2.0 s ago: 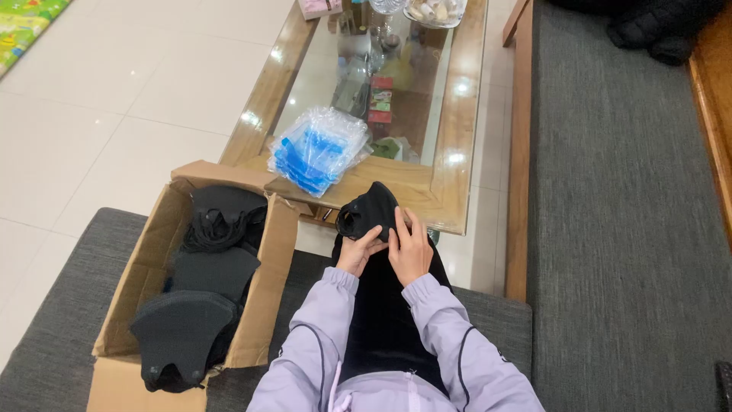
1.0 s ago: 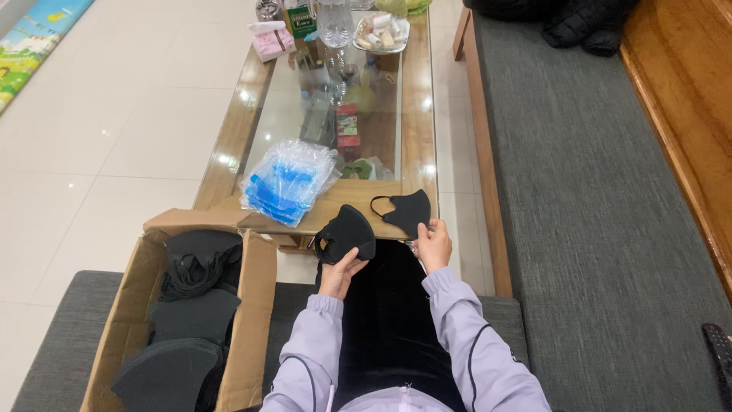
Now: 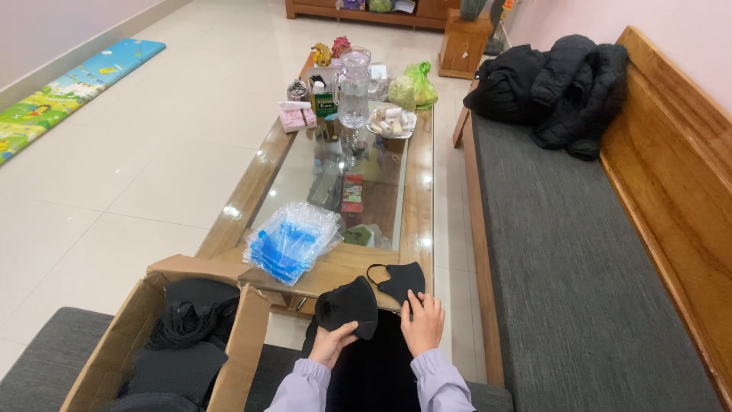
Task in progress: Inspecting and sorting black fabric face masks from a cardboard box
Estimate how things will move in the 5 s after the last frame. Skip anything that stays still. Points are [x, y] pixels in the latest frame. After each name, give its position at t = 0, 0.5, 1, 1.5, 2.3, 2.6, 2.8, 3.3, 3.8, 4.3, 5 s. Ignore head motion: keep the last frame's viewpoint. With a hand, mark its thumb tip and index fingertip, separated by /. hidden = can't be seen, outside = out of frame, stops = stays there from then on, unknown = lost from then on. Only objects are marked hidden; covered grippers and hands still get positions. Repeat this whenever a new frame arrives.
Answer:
black fabric face mask: hidden hidden hidden [356, 295] [406, 282] stops
right hand: [406, 303]/[409, 291] [359, 317]/[371, 292] [363, 316]/[369, 293] [359, 318]/[359, 309] [413, 294]/[423, 291] [416, 295]/[428, 287] [415, 290]/[425, 280] [414, 285]/[424, 274] [384, 299]/[387, 287] [369, 307]/[377, 285] [366, 296]/[369, 289]

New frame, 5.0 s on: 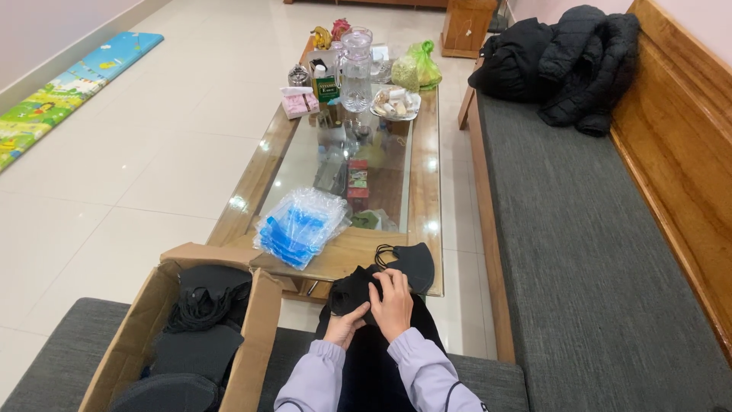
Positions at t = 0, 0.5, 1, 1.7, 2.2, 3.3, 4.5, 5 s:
black fabric face mask: hidden hidden hidden hidden [374, 279] [420, 269] stops
left hand: [369, 304]/[362, 290] [367, 303]/[360, 289] [365, 302]/[361, 290] [368, 304]/[361, 292] [369, 302]/[352, 290] [375, 312]/[357, 295] [377, 314]/[360, 296] [381, 314]/[366, 298]
right hand: [372, 283]/[375, 276] [377, 289]/[371, 269] [374, 289]/[377, 275] [363, 280]/[369, 278] [379, 294]/[380, 289] [430, 289]/[440, 279] [384, 307]/[396, 286] [378, 286]/[378, 268]

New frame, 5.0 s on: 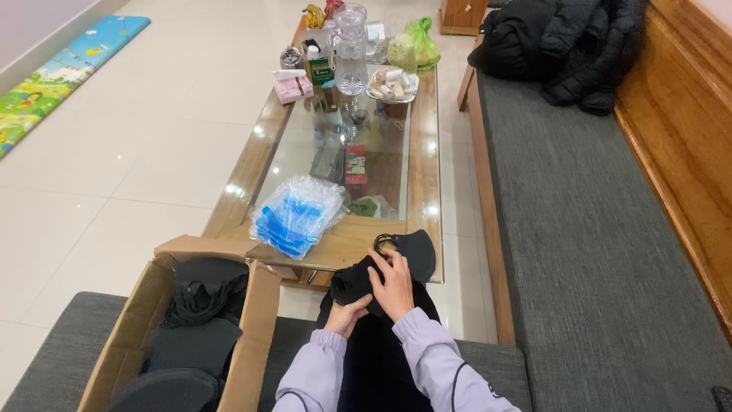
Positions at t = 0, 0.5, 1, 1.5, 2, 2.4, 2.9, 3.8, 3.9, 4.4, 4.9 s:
black fabric face mask: hidden hidden [372, 264] [410, 250] [409, 245] [411, 249] [410, 250] [408, 252] [408, 252] [408, 252] hidden
black fabric face mask: hidden hidden hidden hidden hidden hidden hidden hidden hidden [367, 264] [409, 249]
left hand: [374, 295]/[360, 280] [371, 293]/[365, 279] [371, 289]/[353, 275] [363, 284]/[347, 273] [361, 289]/[350, 276] [365, 291]/[352, 277] [369, 292]/[355, 276] [370, 296]/[355, 281] [368, 296]/[353, 282] [367, 292]/[353, 276] [360, 291]/[345, 276]
right hand: [370, 268]/[369, 250] [382, 288]/[385, 284] [379, 283]/[378, 279] [421, 261]/[425, 260] [426, 258]/[426, 256] [428, 261]/[434, 255] [425, 262]/[432, 251] [371, 270]/[370, 265] [371, 276]/[371, 270] [374, 282]/[373, 276] [423, 261]/[425, 258]

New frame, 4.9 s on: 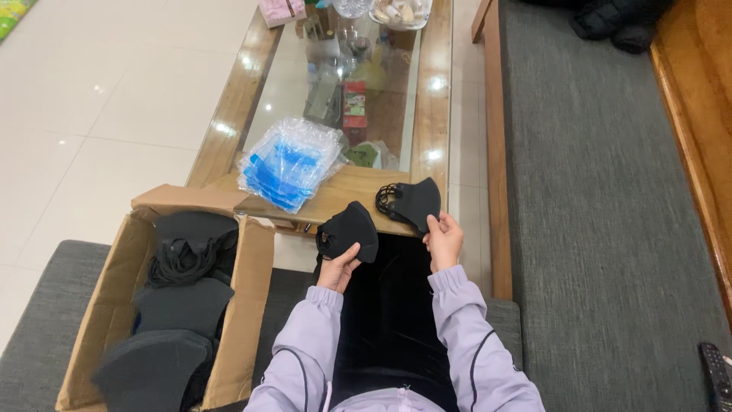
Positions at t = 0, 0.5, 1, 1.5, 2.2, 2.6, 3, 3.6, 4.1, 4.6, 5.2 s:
black fabric face mask: hidden hidden hidden hidden hidden hidden [364, 220] [412, 201] stops
right hand: [430, 217]/[432, 213] [425, 222]/[442, 211] [420, 222]/[439, 205] [376, 244]/[386, 223] [368, 225]/[365, 205] [366, 224]/[369, 224] [368, 243]/[370, 239] [423, 221]/[423, 217] [424, 221]/[437, 206] [398, 220]/[400, 200] [375, 220]/[375, 200]

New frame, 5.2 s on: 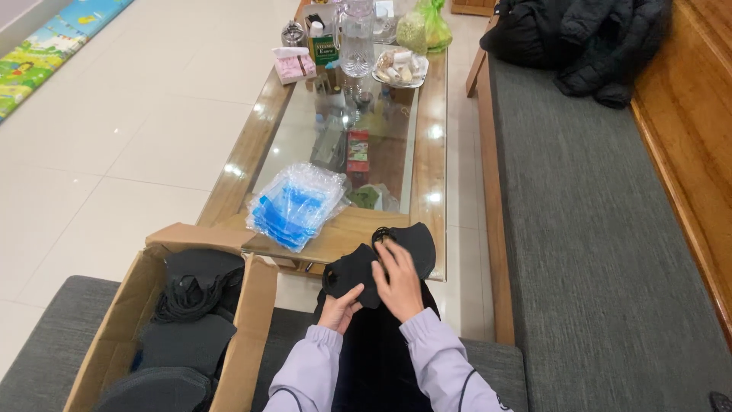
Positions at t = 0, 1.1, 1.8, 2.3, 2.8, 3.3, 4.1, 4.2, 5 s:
black fabric face mask: hidden [366, 260] [410, 246] [409, 242] [409, 243] [413, 248] stops
right hand: [376, 262]/[376, 242] [367, 281]/[367, 277] [419, 262]/[425, 257] [408, 262]/[412, 243] [407, 262]/[411, 244] [371, 279]/[379, 255] [363, 261]/[361, 257] [359, 263]/[356, 261] [383, 271]/[381, 264]

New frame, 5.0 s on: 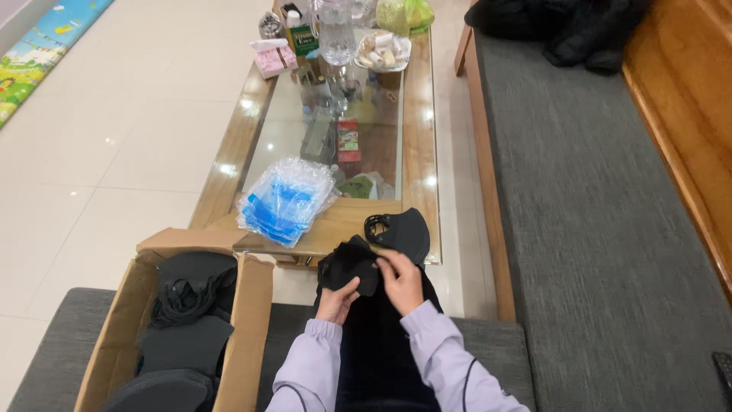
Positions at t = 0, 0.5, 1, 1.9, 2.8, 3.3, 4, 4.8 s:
stack of black face masks: [347, 269] [349, 269] [350, 271] [370, 281] [362, 286] [358, 278] [356, 280] [365, 280]
black fabric face mask: [364, 248] [406, 238] [411, 235] [411, 236] [411, 236] hidden hidden hidden
black fabric face mask: hidden hidden hidden hidden [383, 267] [409, 240] [412, 237] [411, 233]
left hand: [364, 277]/[346, 265] [360, 280]/[347, 268] [362, 281]/[345, 266] [382, 290]/[370, 280] [381, 294]/[370, 285] [372, 288]/[358, 279] [370, 288]/[353, 282] [375, 289]/[370, 278]
right hand: [378, 259]/[376, 251] [416, 257]/[419, 252] [419, 255]/[428, 239] [393, 285]/[398, 265] [387, 280]/[390, 271] [419, 258]/[418, 256] [424, 252]/[434, 238] [395, 261]/[400, 245]

